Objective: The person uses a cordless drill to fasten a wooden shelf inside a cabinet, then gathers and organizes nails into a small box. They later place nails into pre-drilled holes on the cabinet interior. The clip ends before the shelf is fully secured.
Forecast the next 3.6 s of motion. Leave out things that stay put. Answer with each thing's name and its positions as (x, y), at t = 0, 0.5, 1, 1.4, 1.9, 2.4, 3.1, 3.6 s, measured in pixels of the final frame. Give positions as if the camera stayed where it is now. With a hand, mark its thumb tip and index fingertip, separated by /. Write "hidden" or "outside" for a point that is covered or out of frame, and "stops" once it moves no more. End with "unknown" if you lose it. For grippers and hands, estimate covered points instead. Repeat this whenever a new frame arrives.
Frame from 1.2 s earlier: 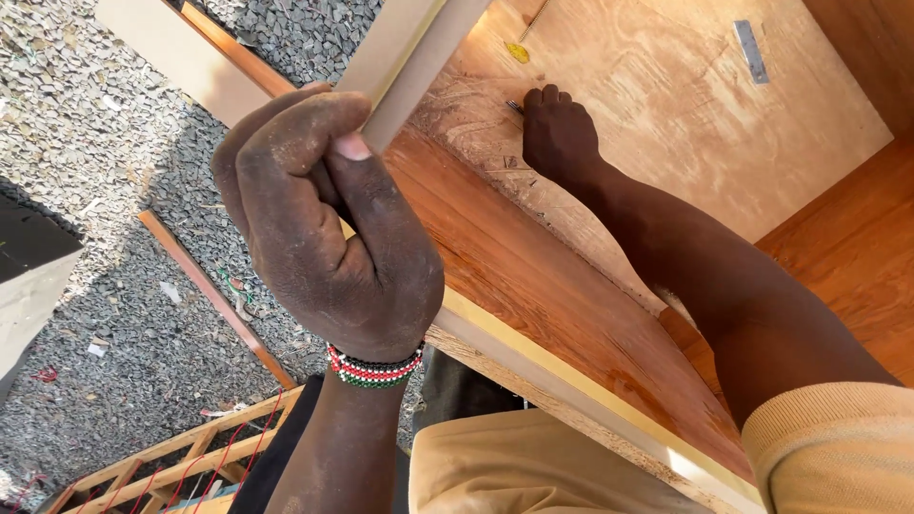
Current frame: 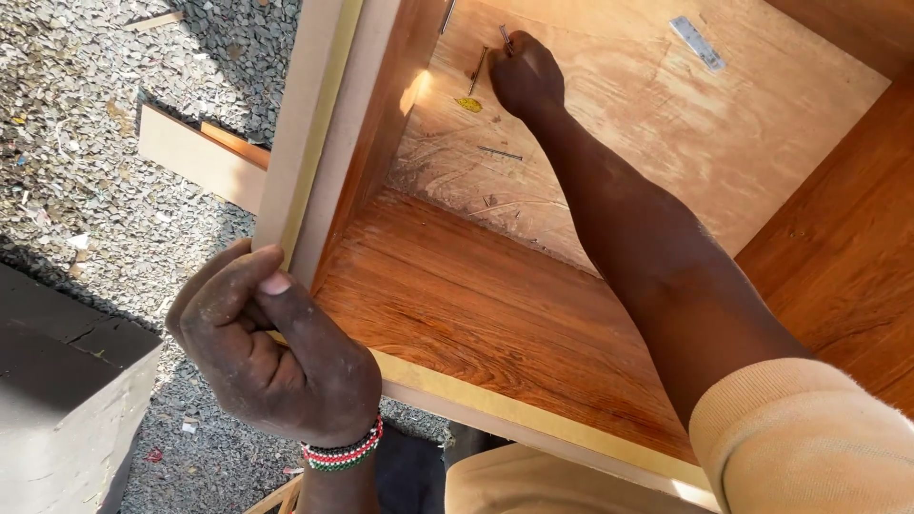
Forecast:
bunch of nails and screws: (504, 36) outside hidden hidden hidden hidden (627, 238) (897, 375)
left hand: (257, 279)/(265, 254) (258, 279)/(267, 259) (277, 284)/(278, 265) (280, 279)/(283, 262) (283, 281)/(288, 266) (295, 281)/(297, 264) (515, 194)/(500, 182) (473, 147)/(448, 126)
right hand: (500, 58)/(506, 67) (486, 21)/(493, 18) outside outside/(481, 2) (473, 4)/outside (505, 29)/(504, 26) (621, 196)/(639, 209) (889, 389)/(884, 384)

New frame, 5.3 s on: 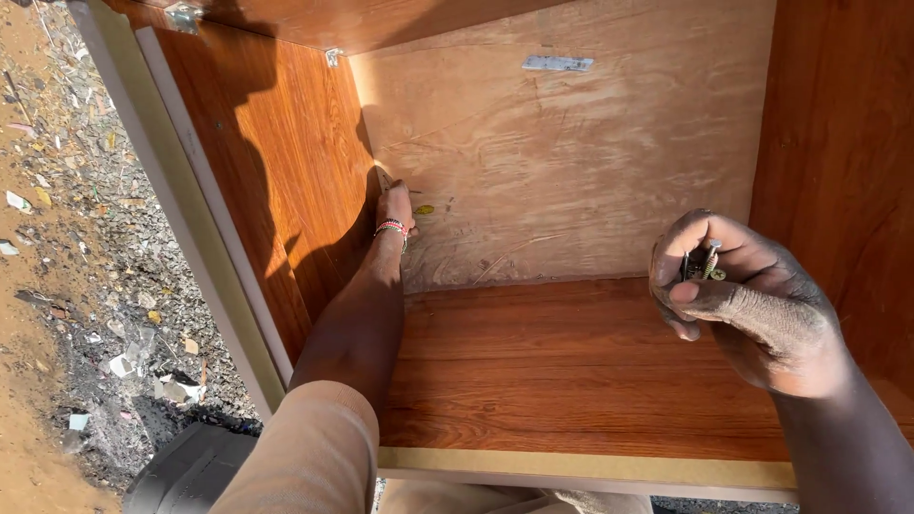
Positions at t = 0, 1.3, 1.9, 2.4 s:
bunch of nails and screws: (703, 263) (676, 265) (689, 266) (711, 217)
long steel nail: (420, 191) (420, 191) (490, 186) (604, 178)
left hand: (418, 229)/(399, 190) (412, 192)/(414, 194) (421, 188)/(420, 194) (598, 194)/(581, 216)
right hand: (680, 292)/(675, 285) (635, 286)/(649, 290) (646, 282)/(659, 287) (662, 211)/(659, 205)

